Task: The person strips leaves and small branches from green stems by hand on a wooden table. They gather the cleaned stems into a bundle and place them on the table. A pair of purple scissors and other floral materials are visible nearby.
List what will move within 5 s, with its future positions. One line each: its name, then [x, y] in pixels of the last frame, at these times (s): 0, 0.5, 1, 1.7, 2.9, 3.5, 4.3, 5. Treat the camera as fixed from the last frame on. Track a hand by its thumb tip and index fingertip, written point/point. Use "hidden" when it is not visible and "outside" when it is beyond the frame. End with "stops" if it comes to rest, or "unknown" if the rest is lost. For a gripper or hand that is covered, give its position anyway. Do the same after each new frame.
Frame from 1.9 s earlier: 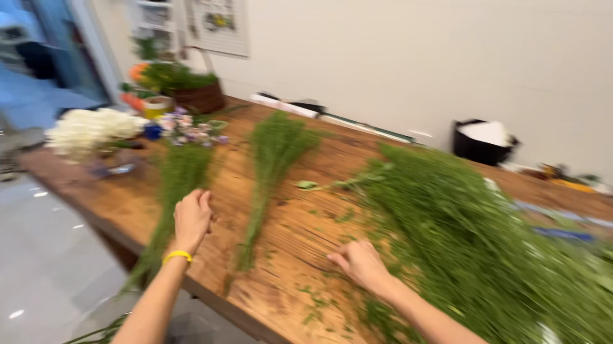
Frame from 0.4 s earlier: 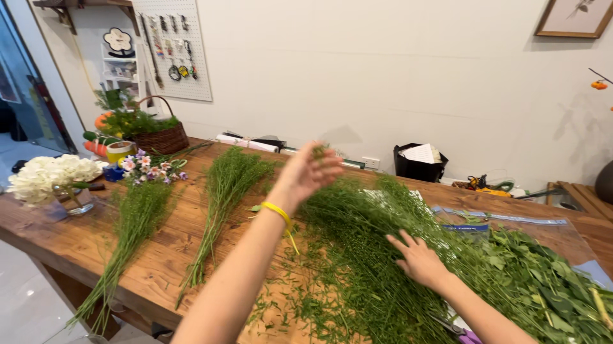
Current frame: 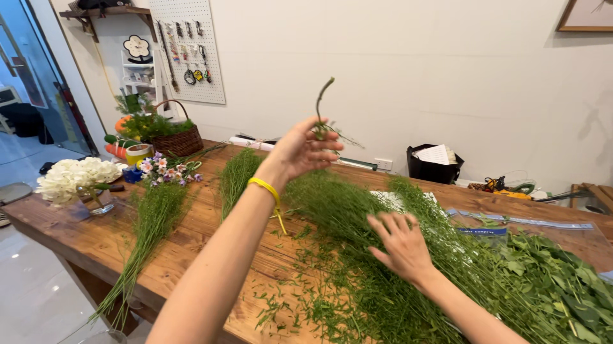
branching green stem: [328, 143] [270, 73] [307, 179] [338, 220] [285, 193] [303, 206] [344, 258] [342, 271]
left hand: [329, 121]/[336, 137] [239, 58]/[257, 69] [332, 216]/[333, 217] [348, 223]/[349, 224] [299, 201]/[301, 206] [311, 213]/[311, 217] [343, 264]/[343, 268] [361, 255]/[366, 268]
right hand: [367, 249]/[371, 215] [463, 257]/[441, 229] [431, 239]/[438, 228] [366, 284]/[359, 270] [391, 264]/[387, 262] [348, 281]/[356, 285] [378, 240]/[363, 244] [364, 296]/[373, 314]

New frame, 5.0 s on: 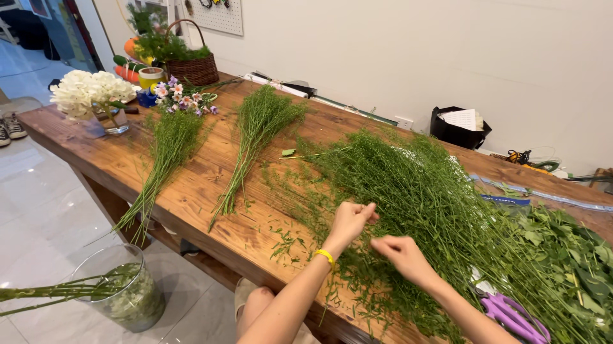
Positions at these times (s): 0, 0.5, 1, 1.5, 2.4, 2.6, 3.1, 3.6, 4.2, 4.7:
branching green stem: [354, 218] [343, 225] [341, 213] [335, 204] [332, 205] [343, 206] [347, 211] [333, 212] [337, 212] [351, 216]
left hand: [375, 206]/[378, 219] [332, 204]/[336, 205] [338, 194]/[323, 193] [326, 171]/[329, 171] [323, 184]/[326, 187] [335, 184]/[333, 189] [358, 194]/[353, 200] [337, 178]/[336, 183] [330, 179]/[333, 188] [343, 180]/[346, 187]
right hand: [372, 243]/[379, 261] [395, 268]/[394, 251] [352, 219]/[352, 216] [365, 226]/[364, 219] [355, 223]/[348, 232] [377, 202]/[352, 206] [351, 222]/[354, 203] [348, 240]/[346, 245] [365, 263]/[368, 263] [382, 249]/[384, 252]

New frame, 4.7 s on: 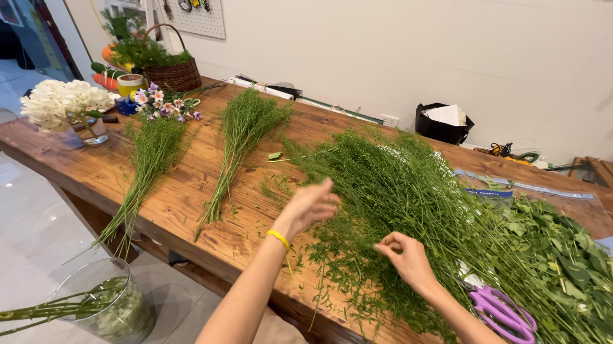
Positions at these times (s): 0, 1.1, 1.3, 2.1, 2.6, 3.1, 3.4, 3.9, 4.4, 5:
branching green stem: [343, 216] [347, 223] [350, 221] [346, 222] [353, 221] [339, 195] [334, 183] [327, 191] stops
left hand: [333, 181]/[336, 188] [355, 189]/[359, 197] [342, 181]/[346, 189] [317, 195]/[325, 197] [349, 210]/[343, 205] [331, 165]/[336, 169] [333, 164]/[337, 166] [319, 163]/[324, 169] [287, 151]/[334, 156] [326, 176]/[341, 183]
right hand: [374, 247]/[377, 250] [372, 253]/[369, 255] [386, 249]/[377, 248] [399, 262]/[396, 252] [373, 245]/[370, 247] [377, 254]/[370, 248] [350, 196]/[345, 187] [353, 224]/[347, 224] [340, 203]/[331, 198] [341, 203]/[335, 210]

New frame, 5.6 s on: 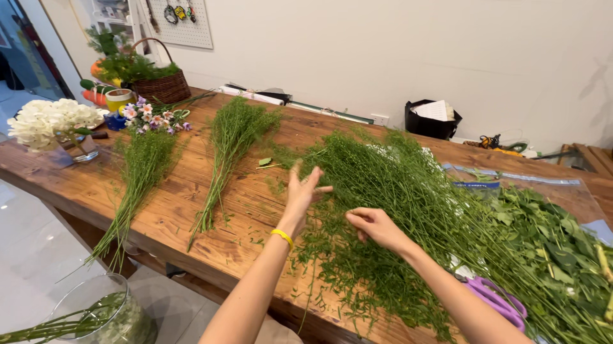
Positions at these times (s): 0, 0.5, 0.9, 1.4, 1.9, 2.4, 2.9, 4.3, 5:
branching green stem: [335, 201] [345, 199] [347, 211] [348, 219] [354, 219] [344, 206] [334, 207] [361, 230] [342, 204]
left hand: [319, 167]/[299, 163] [346, 194]/[351, 198] [337, 197]/[343, 204] [334, 225]/[334, 248] [354, 221]/[352, 209] [340, 193]/[346, 198] [319, 191]/[326, 194] [347, 222]/[349, 216] [320, 177]/[327, 177]
right hand: [350, 218]/[346, 218] [344, 206]/[345, 220] [360, 238]/[364, 238] [371, 233]/[373, 225] [360, 229]/[359, 221] [360, 218]/[353, 212] [361, 228]/[352, 235] [382, 260]/[381, 242] [382, 245]/[382, 233]

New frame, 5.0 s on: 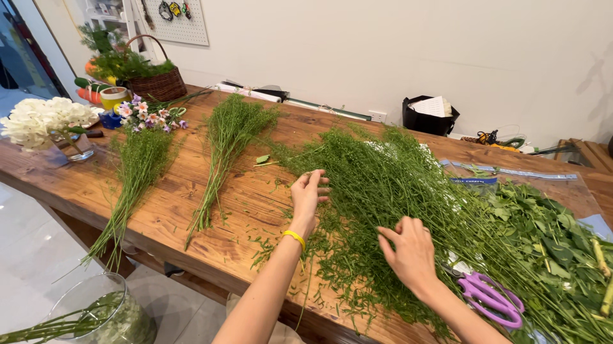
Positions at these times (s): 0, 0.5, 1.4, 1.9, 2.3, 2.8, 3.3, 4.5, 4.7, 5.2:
branching green stem: [340, 199] [322, 185] [332, 194] [325, 169] [336, 105] [396, 150] [368, 151] [356, 155] [367, 144] [365, 154]
left hand: [318, 172]/[324, 172] [325, 174]/[327, 173] [317, 173]/[324, 176] [310, 149]/[318, 151] [316, 76]/[307, 75] [388, 158]/[386, 156] [366, 157]/[366, 167] [319, 102]/[324, 116] [293, 116]/[297, 120] [360, 159]/[361, 157]
right hand: [380, 239]/[380, 228] [321, 185]/[314, 185] [351, 223]/[353, 223] [357, 251]/[373, 204] [415, 198]/[414, 194] [400, 172]/[383, 175] [384, 177]/[359, 193] [381, 192]/[375, 212] [387, 189]/[381, 208] [381, 191]/[376, 210]

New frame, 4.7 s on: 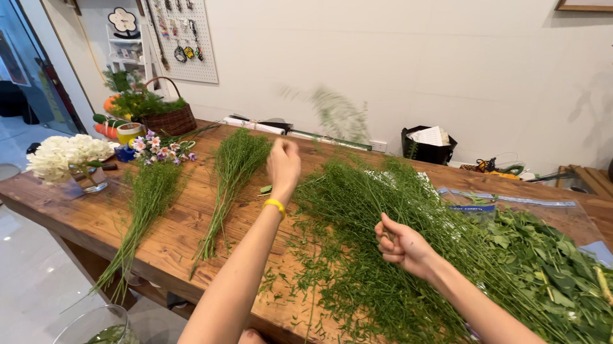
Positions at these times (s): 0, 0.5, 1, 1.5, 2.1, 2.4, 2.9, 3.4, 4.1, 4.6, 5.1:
branching green stem: [362, 172] [360, 181] [366, 183] [368, 169] [332, 183] [339, 182] [345, 187] [352, 185] [396, 167] [372, 154] [354, 136]
left hand: [293, 147]/[297, 151] [356, 186]/[357, 184] [374, 195]/[369, 207] [316, 163]/[312, 153] [304, 140]/[306, 154] [278, 130]/[277, 138] [347, 171]/[340, 174] [347, 176]/[341, 177] [328, 210]/[312, 188] [353, 216]/[356, 222] [293, 198]/[297, 208]
right hand: [383, 214]/[377, 233] [377, 216]/[373, 235] [375, 213]/[371, 231] [382, 216]/[376, 235] [375, 231]/[380, 252] [382, 229]/[385, 251] [377, 229]/[379, 249] [375, 223]/[375, 243] [397, 200]/[384, 212] [359, 181]/[354, 195] [381, 178]/[393, 173]

